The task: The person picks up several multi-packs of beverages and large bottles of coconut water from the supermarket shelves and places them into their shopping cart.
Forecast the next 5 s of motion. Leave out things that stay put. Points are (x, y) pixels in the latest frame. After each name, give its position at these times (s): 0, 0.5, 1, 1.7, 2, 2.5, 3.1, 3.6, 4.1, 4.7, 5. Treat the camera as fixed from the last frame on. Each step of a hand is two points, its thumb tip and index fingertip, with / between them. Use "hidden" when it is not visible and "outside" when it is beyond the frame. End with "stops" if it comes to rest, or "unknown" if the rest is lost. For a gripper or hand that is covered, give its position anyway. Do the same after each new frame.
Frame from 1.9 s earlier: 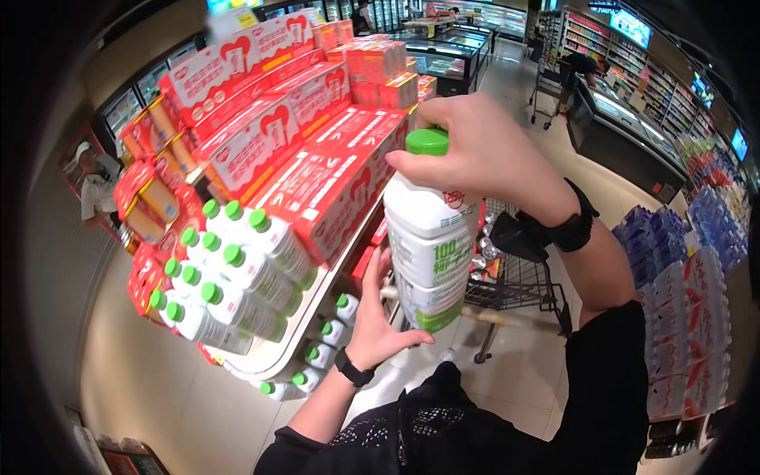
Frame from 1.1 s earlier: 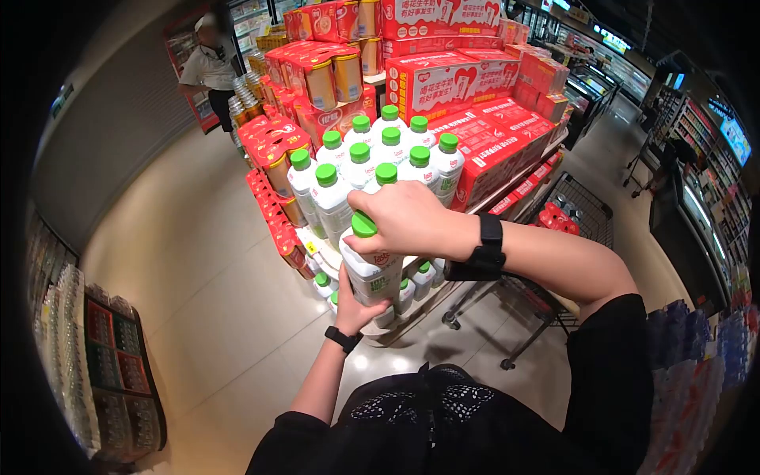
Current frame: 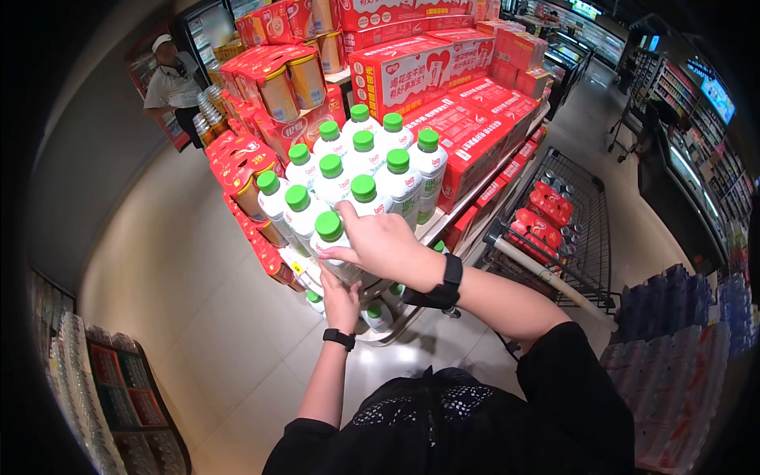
black wire shopping cart: (556, 228) (569, 233) (570, 241) (548, 304) (530, 344) (488, 404) (420, 429) (377, 441) (330, 424) (300, 413) (346, 404)
red six-pack of cans: (536, 234) (536, 234) (536, 234) (536, 234) (536, 234) (536, 234) (536, 234) (536, 234) (536, 234) (536, 234) (271, 371)
left hand: (356, 283)/(319, 260) (352, 283)/(319, 262) (436, 313)/(433, 287) (450, 366)/(456, 347) (407, 408)/(409, 395) (345, 442)/(349, 434) (279, 410)/(285, 408) (244, 389)/(252, 386) (223, 346)/(232, 351) (196, 331)/(203, 339) (273, 357)/(285, 349)
right hand: (327, 254)/(347, 213) (566, 306)/(579, 297) (561, 310)/(577, 312) (508, 409)/(528, 411) (467, 454)/(485, 460) outside (307, 473)/outside (268, 449)/(267, 458) (230, 405)/(226, 408) (196, 378)/(198, 389) (244, 390)/(253, 399)

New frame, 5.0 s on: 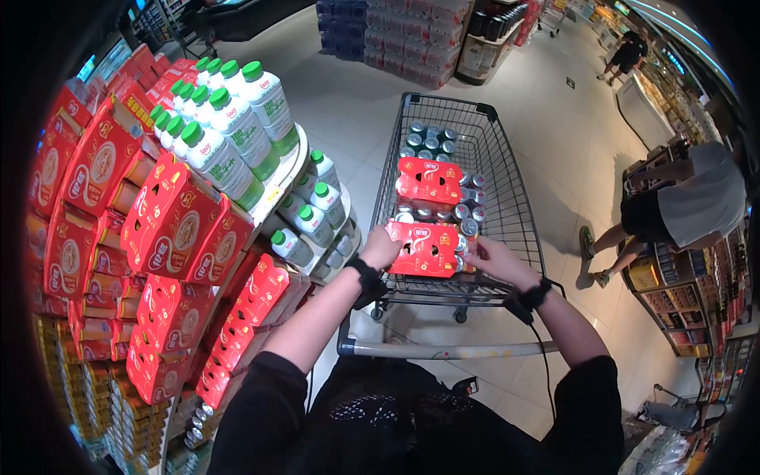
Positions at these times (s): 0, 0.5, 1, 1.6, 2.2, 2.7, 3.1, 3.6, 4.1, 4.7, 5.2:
red six-pack of cans: (423, 248) (420, 238) (423, 235) (425, 226) (218, 315) (108, 406) (105, 370) (105, 366) (106, 363) (110, 345) (112, 336)
left hand: (399, 240)/(384, 233) (398, 236)/(385, 238) (405, 232)/(391, 222) (417, 223)/(399, 199) (238, 342)/(183, 300) (128, 413)/(110, 394) (102, 375)/(103, 356) (121, 398)/(111, 369) (111, 399)/(103, 364) (106, 391)/(94, 351) (120, 384)/(107, 346)
right hand: (464, 261)/(475, 256) (444, 246)/(447, 246) (439, 245)/(438, 234) (451, 233)/(448, 223) (290, 301)/(296, 198) (121, 380)/(105, 326) (108, 339)/(109, 324) (111, 335)/(113, 290) (113, 327)/(115, 295) (125, 303)/(124, 282) (127, 330)/(127, 278)

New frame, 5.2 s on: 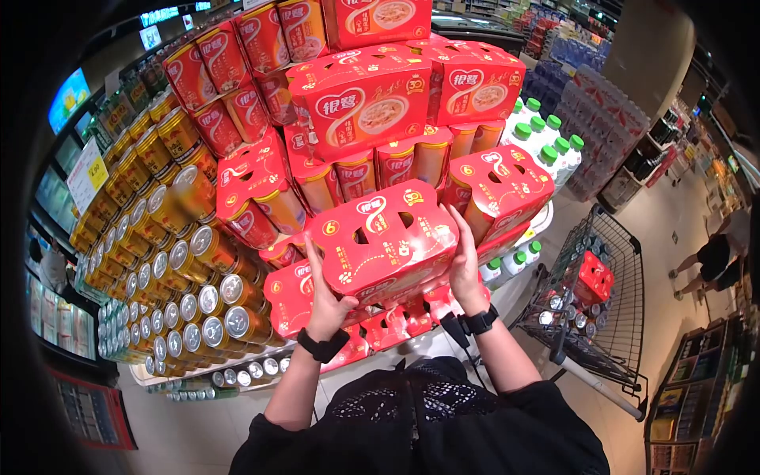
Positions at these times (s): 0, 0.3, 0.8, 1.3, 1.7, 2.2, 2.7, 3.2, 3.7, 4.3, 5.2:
red six-pack of cans: (385, 242) (389, 239) (403, 228) (409, 224) (411, 226) stops
red six-pack of cans: (593, 278) (593, 278) (593, 278) (593, 278) (593, 278) (593, 278) (593, 278) (594, 277) (603, 275) (666, 249) (278, 313)
left hand: (354, 303)/(306, 239) (380, 294)/(317, 240) (402, 277)/(332, 228) (409, 275)/(340, 225) (371, 271)/(338, 222) (444, 330)/(425, 282) (634, 288)/(626, 275) (585, 266)/(573, 263) (591, 269)/(582, 263) (655, 248)/(644, 236) (237, 320)/(225, 315)
right hand: (456, 257)/(452, 208) (429, 279)/(462, 238) (491, 230)/(531, 179) (492, 227)/(531, 181) (494, 226)/(531, 180) (583, 238)/(609, 201) (628, 308)/(631, 300) (597, 300)/(606, 287) (607, 293)/(614, 283) (664, 296)/(682, 265) (341, 336)/(345, 255)

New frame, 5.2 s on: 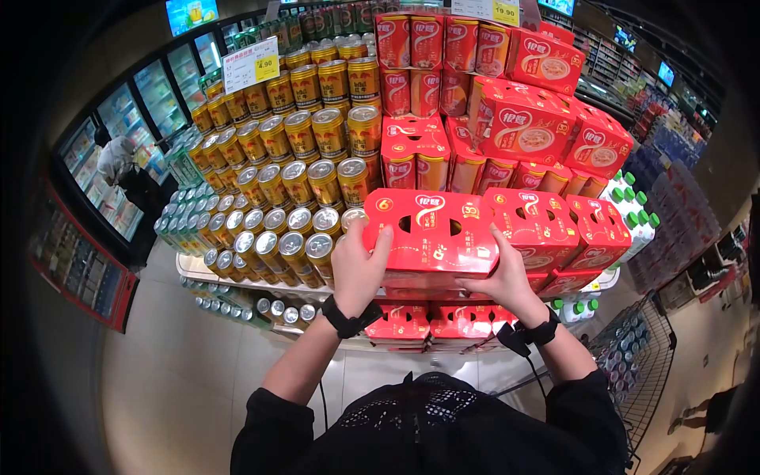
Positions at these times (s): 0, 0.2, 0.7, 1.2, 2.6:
red six-pack of cans: (429, 237) (424, 237) (423, 229) (424, 227) (437, 219)
left hand: (388, 229)/(368, 225) (386, 227)/(372, 225) (362, 235)/(357, 211) (404, 264)/(366, 200) (418, 284)/(392, 247)
right hand: (458, 282)/(488, 222) (452, 278)/(480, 221) (467, 270)/(484, 243) (443, 264)/(476, 235) (595, 319)/(635, 296)

